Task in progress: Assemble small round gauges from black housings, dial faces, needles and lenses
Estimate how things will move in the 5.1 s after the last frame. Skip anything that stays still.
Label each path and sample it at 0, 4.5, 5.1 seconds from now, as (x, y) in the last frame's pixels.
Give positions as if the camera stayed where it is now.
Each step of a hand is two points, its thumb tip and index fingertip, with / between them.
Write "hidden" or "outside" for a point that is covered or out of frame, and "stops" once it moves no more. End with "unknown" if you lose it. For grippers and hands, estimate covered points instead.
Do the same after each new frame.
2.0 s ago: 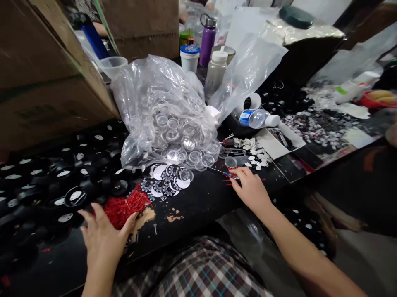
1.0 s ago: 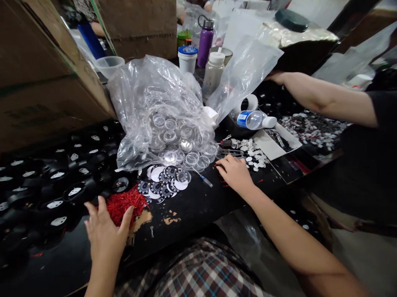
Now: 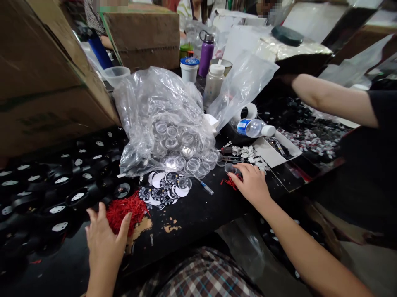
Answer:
right hand: (230, 174)/(233, 168) (154, 140)/(155, 133) (154, 140)/(155, 135)

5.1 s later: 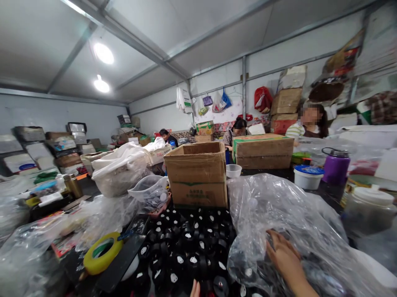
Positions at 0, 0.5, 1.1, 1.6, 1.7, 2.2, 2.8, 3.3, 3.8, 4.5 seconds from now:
black round gauge housing: hidden hidden (203, 286) outside outside outside outside outside outside outside
right hand: (267, 240)/(266, 232) (271, 230)/(274, 231) outside outside outside outside outside outside outside outside

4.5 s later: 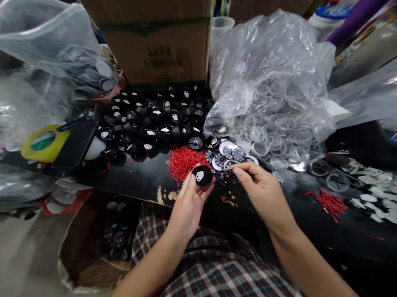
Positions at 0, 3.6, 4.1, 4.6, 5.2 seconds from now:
black round gauge housing: (202, 176) hidden hidden (225, 181) (188, 190)
black printed dial face: (231, 168) hidden hidden hidden (188, 189)

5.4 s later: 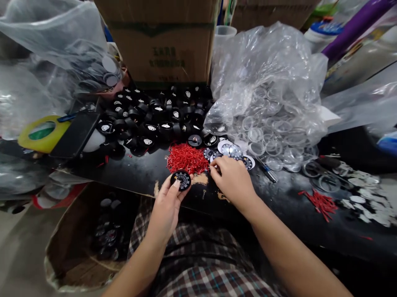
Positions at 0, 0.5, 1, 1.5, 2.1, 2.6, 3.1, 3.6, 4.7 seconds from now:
black round gauge housing: (181, 181) (181, 180) (183, 174) (187, 172) (192, 175) (191, 177) (193, 177) (206, 181) hidden
black printed dial face: (181, 180) (182, 180) (184, 173) (187, 171) (194, 175) (192, 176) (199, 178) (206, 181) hidden
small red gauge needle: hidden hidden (197, 172) (198, 171) (195, 179) (193, 178) (200, 180) (206, 181) hidden
left hand: (179, 179)/(182, 173) (179, 179)/(182, 171) (180, 172)/(187, 167) (186, 172)/(186, 163) (194, 180)/(193, 173) (192, 181)/(193, 171) (188, 180)/(189, 173) (199, 176)/(203, 171) (126, 208)/(122, 194)
right hand: (211, 167)/(211, 170) (206, 165)/(207, 168) (199, 174)/(201, 176) (200, 171)/(199, 178) (199, 179)/(200, 187) (198, 182)/(200, 188) (201, 178)/(199, 181) (254, 137)/(251, 130) (185, 179)/(183, 184)

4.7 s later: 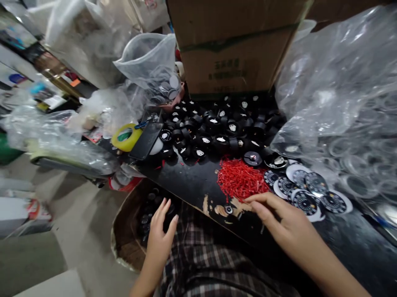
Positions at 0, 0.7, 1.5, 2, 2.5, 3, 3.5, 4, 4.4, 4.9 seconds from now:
black round gauge housing: hidden (237, 198) (248, 211) (252, 205) (259, 213) (248, 217) (240, 200) (242, 195) (257, 203) (259, 207)
black printed dial face: hidden hidden (304, 204) (267, 214) (267, 219) (251, 219) (240, 199) (243, 195) (261, 205) (264, 209)
small red gauge needle: hidden hidden hidden hidden hidden (271, 202) (261, 203) (265, 213) (261, 208) (263, 212)
left hand: (180, 215)/(176, 199) (230, 212)/(235, 196) (239, 200)/(252, 197) (242, 201)/(247, 193) (264, 221)/(264, 202) (251, 219)/(251, 207) (241, 200)/(247, 196) (245, 199)/(237, 181) (260, 210)/(260, 195) (264, 214)/(263, 203)
right hand: (251, 207)/(245, 210) (245, 199)/(243, 202) (311, 208)/(307, 206) (276, 209)/(267, 204) (268, 209)/(270, 209) (277, 208)/(271, 208) (264, 206)/(264, 207) (269, 211)/(269, 221) (269, 212)/(268, 220) (271, 216)/(273, 229)

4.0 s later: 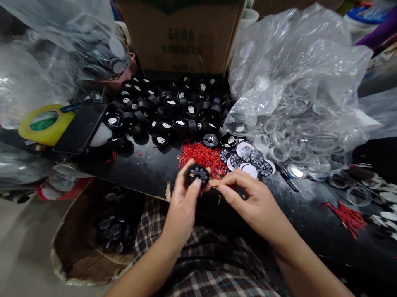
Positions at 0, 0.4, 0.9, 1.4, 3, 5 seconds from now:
black round gauge housing: (197, 176) (210, 180) (211, 183) (210, 183) (222, 186) hidden
black printed dial face: (198, 175) (213, 181) (215, 184) (210, 182) (223, 186) hidden
small red gauge needle: (216, 187) (213, 184) (214, 187) (212, 180) hidden hidden
left hand: (200, 178)/(193, 163) (212, 185)/(212, 173) (215, 189)/(214, 179) (213, 188)/(211, 171) (223, 182)/(226, 173) (157, 145)/(150, 131)
right hand: (219, 185)/(219, 194) (219, 186)/(219, 193) (220, 189)/(222, 199) (222, 187)/(215, 186) (234, 186)/(222, 171) (263, 186)/(255, 185)

